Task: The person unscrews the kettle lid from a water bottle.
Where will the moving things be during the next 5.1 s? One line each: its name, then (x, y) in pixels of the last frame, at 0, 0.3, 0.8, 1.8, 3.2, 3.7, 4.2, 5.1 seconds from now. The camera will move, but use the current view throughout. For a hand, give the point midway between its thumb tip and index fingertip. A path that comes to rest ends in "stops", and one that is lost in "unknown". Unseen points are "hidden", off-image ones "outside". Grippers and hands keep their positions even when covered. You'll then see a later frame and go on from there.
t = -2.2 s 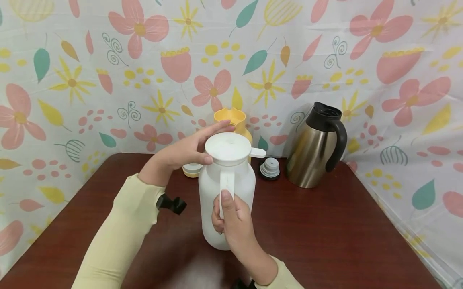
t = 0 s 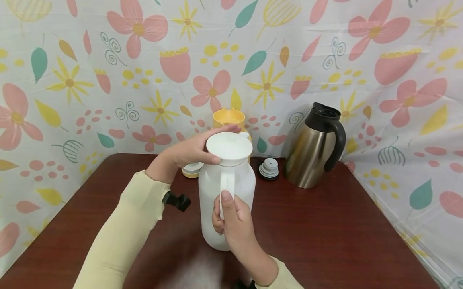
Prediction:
left hand: (239, 141) (241, 143) (237, 145) (236, 142) (219, 129) (229, 141) (227, 144) (227, 149)

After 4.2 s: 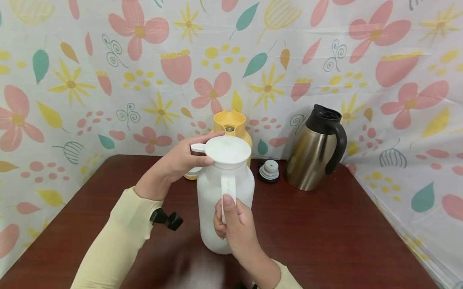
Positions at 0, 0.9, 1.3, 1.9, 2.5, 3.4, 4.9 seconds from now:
left hand: (228, 146) (228, 150) (214, 143) (233, 144) (234, 143) (232, 153) (232, 151)

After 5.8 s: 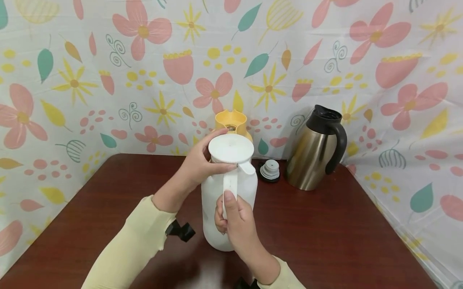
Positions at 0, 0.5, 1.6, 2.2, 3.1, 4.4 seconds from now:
white screw lid with lever tab: (231, 150) (231, 150) (226, 142) (193, 136) (162, 164) (169, 221)
left hand: (239, 146) (237, 146) (230, 140) (199, 127) (171, 157) (179, 218)

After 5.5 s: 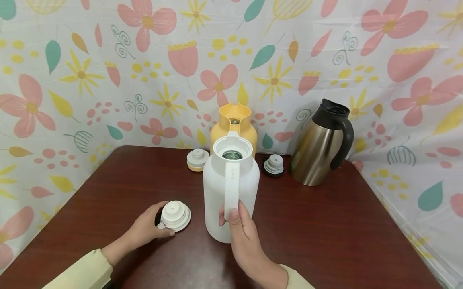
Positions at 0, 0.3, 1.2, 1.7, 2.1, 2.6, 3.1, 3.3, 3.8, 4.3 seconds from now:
white thermos jug: (231, 189) (229, 189) (214, 185) (196, 181) (179, 176) (168, 171) (162, 165) (160, 163) (157, 156) (157, 148)
white screw lid with lever tab: (175, 215) (175, 215) (167, 211) (153, 204) (143, 198) (137, 196) (133, 193) (132, 191) (129, 183) (131, 174)
left hand: (179, 218) (179, 219) (171, 215) (156, 207) (148, 204) (142, 201) (138, 198) (137, 196) (134, 190) (135, 182)
right hand: (233, 210) (235, 212) (227, 207) (211, 201) (193, 194) (180, 187) (171, 177) (169, 173) (162, 166) (157, 158)

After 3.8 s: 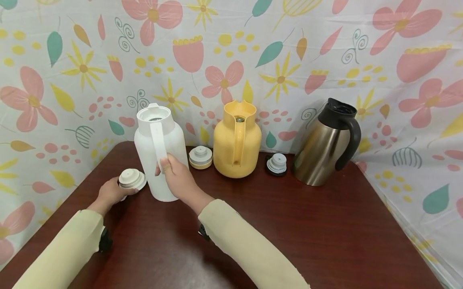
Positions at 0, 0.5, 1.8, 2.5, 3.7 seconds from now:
white thermos jug: (161, 153) (161, 145) (163, 134) (165, 131) hidden
white screw lid with lever tab: (132, 180) (133, 171) (138, 159) (140, 155) hidden
left hand: (136, 187) (138, 179) (140, 166) (143, 163) unknown
right hand: (166, 164) (161, 156) (162, 141) (164, 142) unknown

